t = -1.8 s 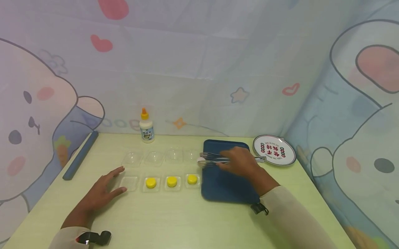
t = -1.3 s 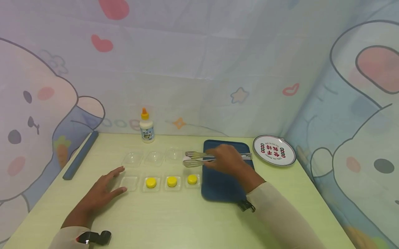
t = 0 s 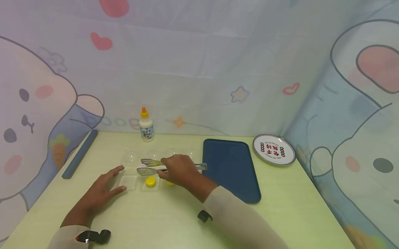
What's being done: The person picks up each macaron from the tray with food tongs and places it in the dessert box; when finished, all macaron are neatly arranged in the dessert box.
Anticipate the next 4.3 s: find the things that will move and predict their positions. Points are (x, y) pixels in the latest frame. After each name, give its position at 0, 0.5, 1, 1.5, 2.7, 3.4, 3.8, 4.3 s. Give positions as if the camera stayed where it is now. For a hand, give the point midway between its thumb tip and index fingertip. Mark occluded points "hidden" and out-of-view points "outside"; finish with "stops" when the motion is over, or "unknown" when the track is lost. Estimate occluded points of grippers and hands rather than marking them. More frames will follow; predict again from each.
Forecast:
metal food tongs: (172, 167) (158, 169) (153, 168) (149, 169) (174, 168) (210, 166) (233, 171) (262, 173)
pink macaron: (142, 167) (128, 171) (126, 175) (126, 179) stops
right hand: (163, 166) (151, 170) (147, 172) (144, 175) (164, 166) (198, 162) (218, 164) (246, 163)

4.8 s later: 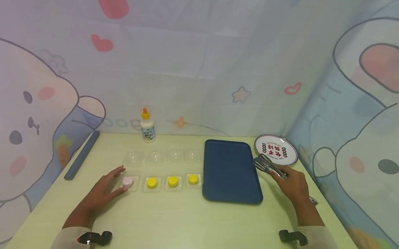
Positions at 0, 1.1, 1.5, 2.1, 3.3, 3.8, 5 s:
left hand: (129, 174) (129, 173) (127, 170) (148, 151) (182, 148) (186, 149) (186, 143)
right hand: (267, 167) (271, 171) (272, 168) (243, 153) (202, 147) (196, 151) (200, 143)

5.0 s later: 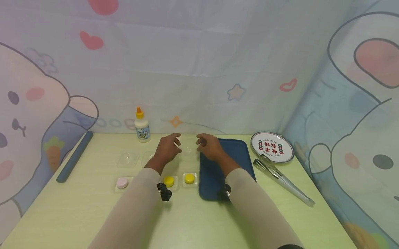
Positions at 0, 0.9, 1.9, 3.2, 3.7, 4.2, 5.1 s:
clear plastic dome lid: (189, 149) (188, 153) (190, 171) (190, 178) stops
left hand: (181, 142) (182, 150) (184, 167) (185, 173) (184, 172) (178, 169) (165, 151)
right hand: (196, 141) (194, 153) (194, 168) (194, 173) (194, 175) (192, 172) (180, 153)

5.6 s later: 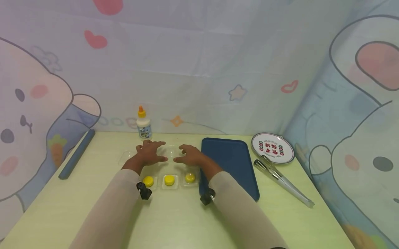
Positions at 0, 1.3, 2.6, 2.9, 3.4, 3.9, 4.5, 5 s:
clear plastic dome lid: (171, 153) (175, 150) (172, 159) (170, 167) (170, 175) (170, 177) stops
left hand: (167, 149) (171, 145) (166, 155) (166, 163) (166, 170) (167, 173) stops
right hand: (177, 152) (181, 147) (179, 157) (178, 165) (175, 172) (175, 174) stops

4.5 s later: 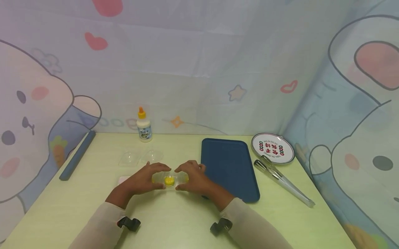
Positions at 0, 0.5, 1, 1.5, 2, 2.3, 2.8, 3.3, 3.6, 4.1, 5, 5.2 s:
clear plastic dome lid: (152, 157) (152, 157) (152, 157) (152, 157) (152, 157) (152, 157) (152, 157) (154, 156) (157, 152) (158, 150) (156, 152) (154, 155)
left hand: (169, 175) (168, 176) (166, 169) (156, 156) (152, 150) (152, 150) (152, 150) (153, 148) (153, 145) (154, 146) (151, 149) (150, 152)
right hand: (176, 176) (176, 177) (175, 172) (172, 163) (168, 158) (165, 158) (161, 158) (163, 155) (167, 151) (168, 148) (164, 154) (163, 155)

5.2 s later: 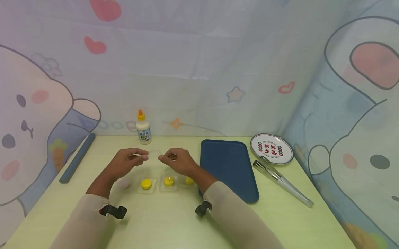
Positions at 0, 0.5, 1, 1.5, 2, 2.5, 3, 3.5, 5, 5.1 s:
clear plastic dome lid: (153, 157) (149, 166) (147, 175) (146, 181) stops
left hand: (150, 154) (147, 161) (144, 170) (144, 177) (145, 180) (145, 180) (145, 180) (141, 170) (126, 156) (125, 155)
right hand: (163, 157) (159, 163) (154, 171) (153, 177) (154, 179) (154, 179) (155, 178) (153, 172) (136, 160) (136, 161)

